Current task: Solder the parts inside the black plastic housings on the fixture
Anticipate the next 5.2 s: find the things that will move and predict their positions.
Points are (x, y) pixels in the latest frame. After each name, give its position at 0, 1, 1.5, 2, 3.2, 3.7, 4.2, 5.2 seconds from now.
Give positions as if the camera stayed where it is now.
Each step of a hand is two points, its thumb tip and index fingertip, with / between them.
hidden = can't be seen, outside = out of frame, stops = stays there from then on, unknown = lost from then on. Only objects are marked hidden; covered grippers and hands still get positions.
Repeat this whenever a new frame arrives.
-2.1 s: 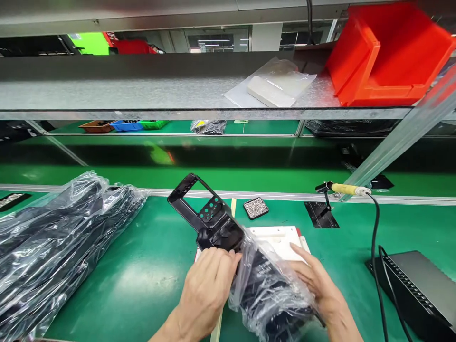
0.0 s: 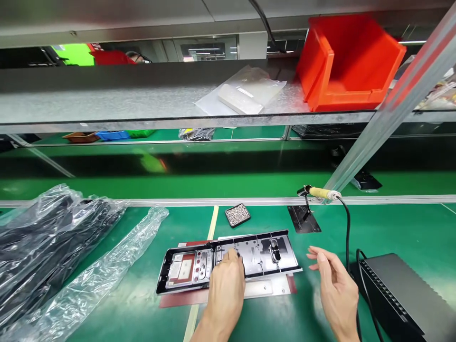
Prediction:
long black plastic housing: (228, 261) (225, 267) (222, 265) (218, 263) stops
yellow-handled soldering iron: (321, 193) (321, 193) (321, 193) (321, 193) hidden (299, 250) (263, 253) (252, 250)
left hand: (232, 258)/(239, 265) (229, 264)/(228, 267) (232, 212)/(234, 215) (241, 212)/(238, 210) (254, 267)/(257, 272) (248, 271)/(255, 266) (238, 276)/(253, 268) (224, 264)/(230, 256)
right hand: (320, 256)/(312, 251) (264, 277)/(261, 256) unknown

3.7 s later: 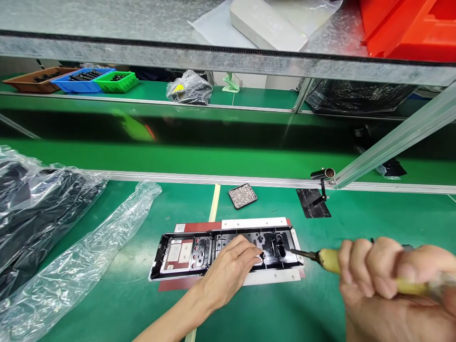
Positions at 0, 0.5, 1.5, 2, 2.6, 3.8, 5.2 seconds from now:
yellow-handled soldering iron: (360, 267) (304, 265) (284, 256) (286, 260) (288, 259) (288, 263) hidden
left hand: (258, 261)/(266, 255) (246, 264)/(264, 257) (232, 253)/(240, 245) (235, 193)/(238, 194) (237, 198)/(240, 202) (252, 238)/(264, 240) unknown
right hand: outside/(386, 285) (344, 258)/(322, 277) (301, 238)/(290, 259) (303, 244)/(291, 262) (305, 250)/(294, 267) (303, 250)/(296, 269) unknown

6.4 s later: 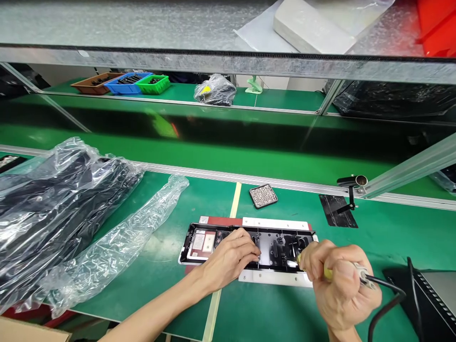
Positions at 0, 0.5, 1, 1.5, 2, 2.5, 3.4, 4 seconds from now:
left hand: (259, 258)/(262, 258) (249, 260)/(261, 257) (255, 203)/(256, 201) (265, 197)/(265, 202) (257, 221)/(257, 224) (259, 237)/(260, 241) (251, 241)/(261, 239) (247, 241)/(260, 239)

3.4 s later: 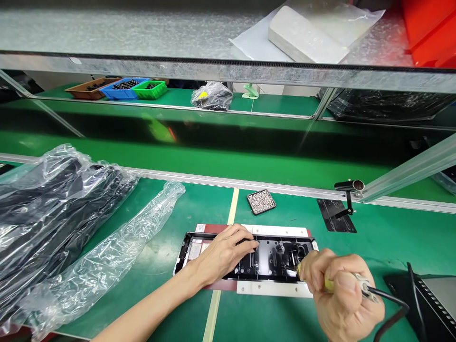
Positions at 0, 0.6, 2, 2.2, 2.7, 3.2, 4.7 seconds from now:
yellow-handled soldering iron: (322, 278) (319, 277) (312, 267) (315, 265) (316, 271) (316, 268) (323, 286)
left hand: (249, 250)/(259, 247) (245, 250)/(259, 247) (251, 255)/(262, 249) (262, 255)/(274, 251) (257, 252)/(268, 247) (248, 247)/(257, 243) (252, 251)/(259, 251)
right hand: (339, 266)/(330, 282) (336, 266)/(327, 282) (318, 248)/(315, 265) (316, 249)/(313, 266) (322, 251)/(314, 266) (335, 251)/(316, 260) (333, 263)/(311, 270)

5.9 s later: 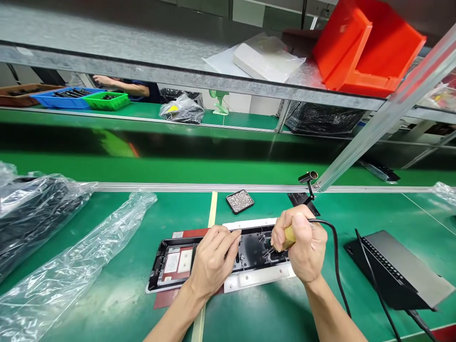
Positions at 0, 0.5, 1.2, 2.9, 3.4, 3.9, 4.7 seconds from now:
yellow-handled soldering iron: (288, 237) (291, 230) (287, 234) (292, 230) (295, 229) (298, 228) (289, 233)
right hand: (295, 214)/(286, 232) (298, 208)/(288, 219) (292, 199)/(293, 228) (290, 200)/(285, 230) unknown

